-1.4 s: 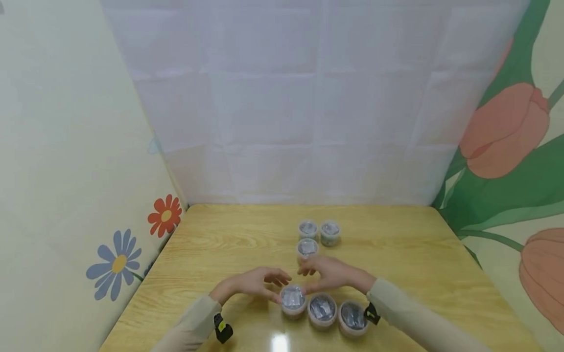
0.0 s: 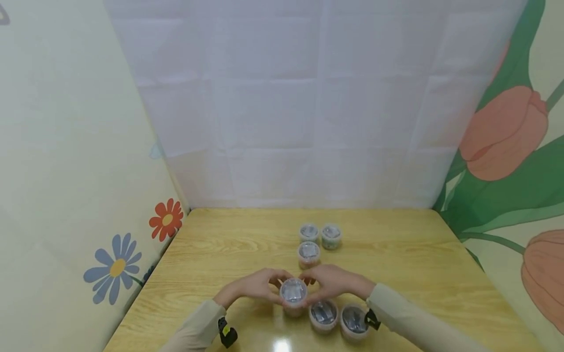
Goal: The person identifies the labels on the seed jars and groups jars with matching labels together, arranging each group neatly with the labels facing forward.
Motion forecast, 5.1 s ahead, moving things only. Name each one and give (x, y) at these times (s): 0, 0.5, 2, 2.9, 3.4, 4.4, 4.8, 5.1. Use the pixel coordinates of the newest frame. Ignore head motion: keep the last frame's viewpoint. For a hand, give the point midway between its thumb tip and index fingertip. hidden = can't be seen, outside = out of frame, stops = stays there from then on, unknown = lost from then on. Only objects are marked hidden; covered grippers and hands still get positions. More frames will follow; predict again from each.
red-labeled seed jar: (294, 295) (297, 286) (307, 249) (311, 248) (311, 248) (314, 247) stops
left hand: (281, 293) (285, 282) (295, 244) (297, 243) (297, 244) (300, 241) stops
right hand: (291, 294) (290, 286) (301, 246) (304, 245) (306, 244) (309, 244) stops

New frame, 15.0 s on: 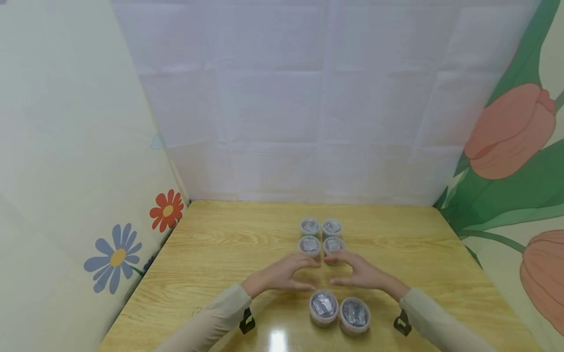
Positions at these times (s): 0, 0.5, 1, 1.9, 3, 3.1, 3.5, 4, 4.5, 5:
red-labeled seed jar: (323, 308) (323, 308) (323, 308) (323, 307) (321, 293) (320, 290) (319, 278) (319, 270) (319, 263) (320, 255)
left hand: (308, 278) (309, 286) (309, 295) (309, 305) (307, 290) (307, 287) (306, 277) (306, 268) (305, 259) (306, 250)
right hand: (318, 271) (317, 282) (317, 291) (319, 302) (315, 290) (314, 288) (312, 277) (312, 268) (313, 260) (316, 252)

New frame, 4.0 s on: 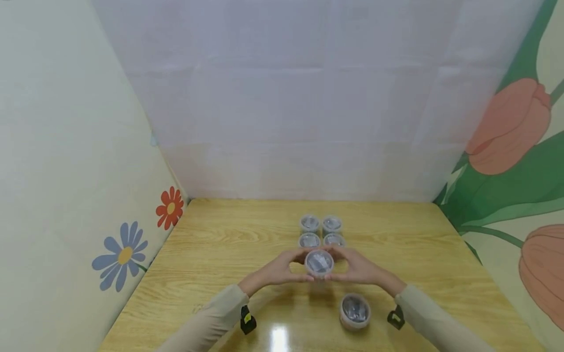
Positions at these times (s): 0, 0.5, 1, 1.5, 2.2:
red-labeled seed jar: (319, 266) (319, 259) (320, 252) (323, 246) (322, 244)
left hand: (306, 264) (305, 256) (306, 247) (307, 241) (306, 238)
right hand: (312, 264) (313, 256) (316, 248) (320, 239) (319, 237)

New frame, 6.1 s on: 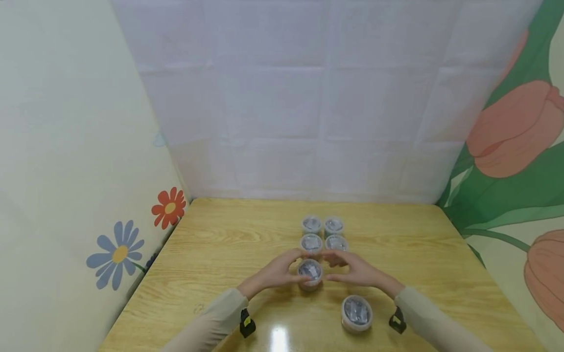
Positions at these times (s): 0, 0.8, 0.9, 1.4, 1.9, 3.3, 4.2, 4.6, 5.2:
red-labeled seed jar: (356, 314) (356, 314) (356, 314) (356, 314) (356, 314) (356, 314) (357, 313) (352, 306) (348, 292)
left hand: (303, 267) (311, 270) (312, 271) (319, 277) (323, 280) (335, 298) (338, 306) (339, 302) (337, 289)
right hand: (314, 266) (322, 268) (323, 268) (329, 273) (334, 276) (344, 301) (345, 311) (340, 302) (336, 289)

